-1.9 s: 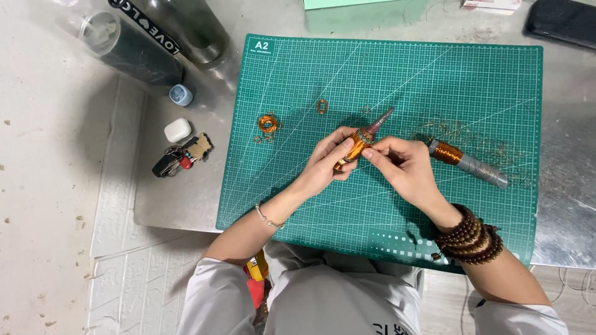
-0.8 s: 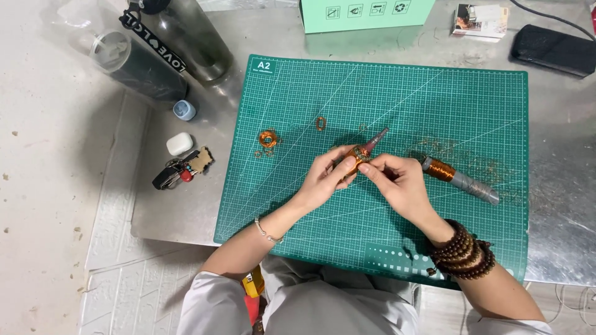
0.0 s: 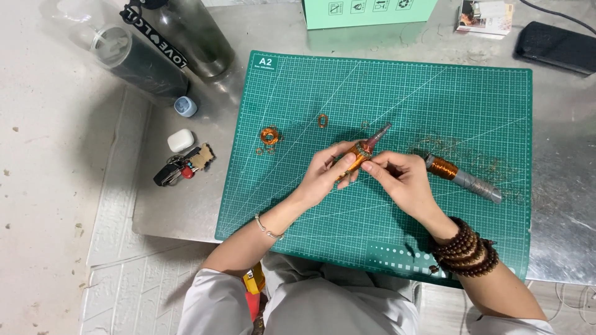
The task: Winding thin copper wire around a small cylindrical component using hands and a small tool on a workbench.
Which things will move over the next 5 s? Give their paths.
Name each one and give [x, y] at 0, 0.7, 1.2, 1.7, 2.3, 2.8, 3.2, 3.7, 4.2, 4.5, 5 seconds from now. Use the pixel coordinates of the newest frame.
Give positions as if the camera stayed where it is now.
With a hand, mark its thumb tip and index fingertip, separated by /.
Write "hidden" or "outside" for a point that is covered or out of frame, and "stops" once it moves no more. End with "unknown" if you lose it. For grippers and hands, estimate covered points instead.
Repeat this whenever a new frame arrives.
left hand: [353, 156]/[365, 143] [352, 156]/[367, 145] [346, 150]/[364, 149] [353, 158]/[364, 142] [351, 157]/[366, 146] [350, 153]/[368, 145] [355, 155]/[365, 141] [356, 160]/[368, 149] [347, 149]/[367, 148] [350, 153]/[359, 155] [348, 152]/[357, 156]

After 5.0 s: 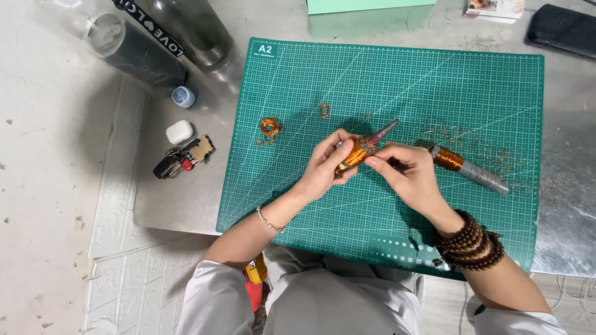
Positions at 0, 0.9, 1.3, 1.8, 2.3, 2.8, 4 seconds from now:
left hand: [351, 143]/[359, 147] [362, 154]/[369, 146] [352, 142]/[368, 136] [356, 145]/[372, 140] [351, 142]/[371, 143] [352, 145]/[369, 145] [349, 140]/[370, 141]

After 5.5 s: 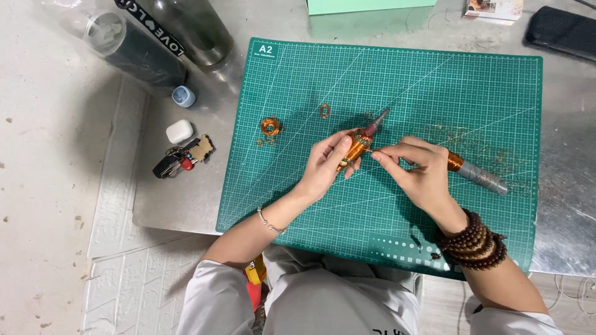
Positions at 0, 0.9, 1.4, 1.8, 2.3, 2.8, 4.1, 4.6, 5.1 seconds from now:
copper-wound armature with tapered shaft: [359, 143] [343, 132] [347, 137] [352, 140] [344, 136] [336, 132] [345, 131] [358, 141] [359, 141]
left hand: [348, 141]/[363, 132] [331, 129]/[348, 122] [338, 131]/[356, 125] [341, 135]/[359, 127] [332, 132]/[352, 124] [324, 127]/[344, 121] [343, 136]/[354, 125] [352, 145]/[365, 132] [351, 139]/[365, 130]
right hand: [375, 152]/[375, 157] [392, 146]/[393, 144] [404, 142]/[401, 147] [408, 145]/[408, 152] [420, 142]/[417, 145] [429, 135]/[427, 136] [382, 147]/[384, 119] [370, 145]/[372, 151] [367, 145]/[372, 150]

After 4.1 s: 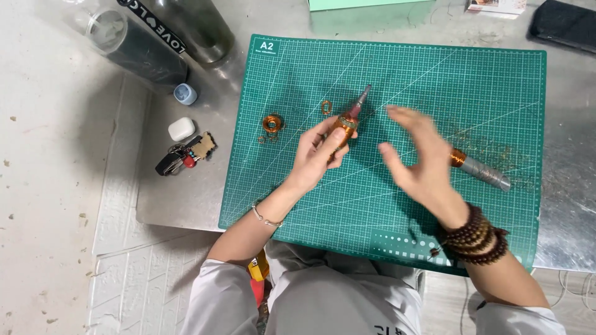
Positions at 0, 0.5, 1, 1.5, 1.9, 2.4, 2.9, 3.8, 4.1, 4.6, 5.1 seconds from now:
copper-wound armature with tapered shaft: [346, 127] [359, 137] [360, 137] [361, 137] [361, 136] [363, 140] [363, 139] [361, 141] [365, 141] [360, 137] [341, 124]
left hand: [344, 132]/[355, 121] [353, 141]/[366, 128] [352, 135]/[366, 126] [356, 139]/[370, 128] [359, 146]/[365, 137] [359, 141]/[372, 143] [360, 145]/[372, 146] [356, 144]/[367, 139] [357, 144]/[370, 136] [353, 141]/[366, 131] [335, 126]/[350, 116]
right hand: [383, 142]/[385, 114] [371, 140]/[373, 146] [368, 140]/[373, 145] [369, 140]/[371, 148] [366, 144]/[368, 151] [369, 144]/[374, 150] [367, 148]/[372, 153] [361, 148]/[364, 154] [368, 147]/[372, 153] [369, 148]/[369, 155] [387, 142]/[384, 144]

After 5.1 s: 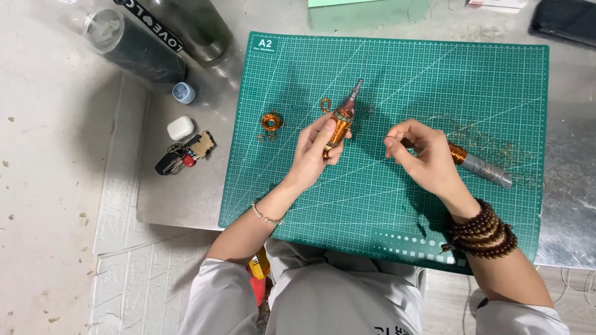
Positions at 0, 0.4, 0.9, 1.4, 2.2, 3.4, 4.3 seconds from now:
copper-wound armature with tapered shaft: [341, 122] [342, 122] [345, 124] [347, 128] [317, 113] [355, 131] [359, 134]
left hand: [334, 124]/[350, 114] [334, 125]/[350, 114] [337, 125]/[354, 116] [336, 130]/[355, 122] [306, 114]/[331, 104] [351, 138]/[360, 125] [350, 134]/[368, 126]
right hand: [387, 140]/[384, 142] [400, 134]/[397, 136] [400, 139]/[399, 142] [409, 134]/[408, 138] [432, 122]/[431, 124] [368, 146]/[378, 106] [369, 142]/[369, 143]

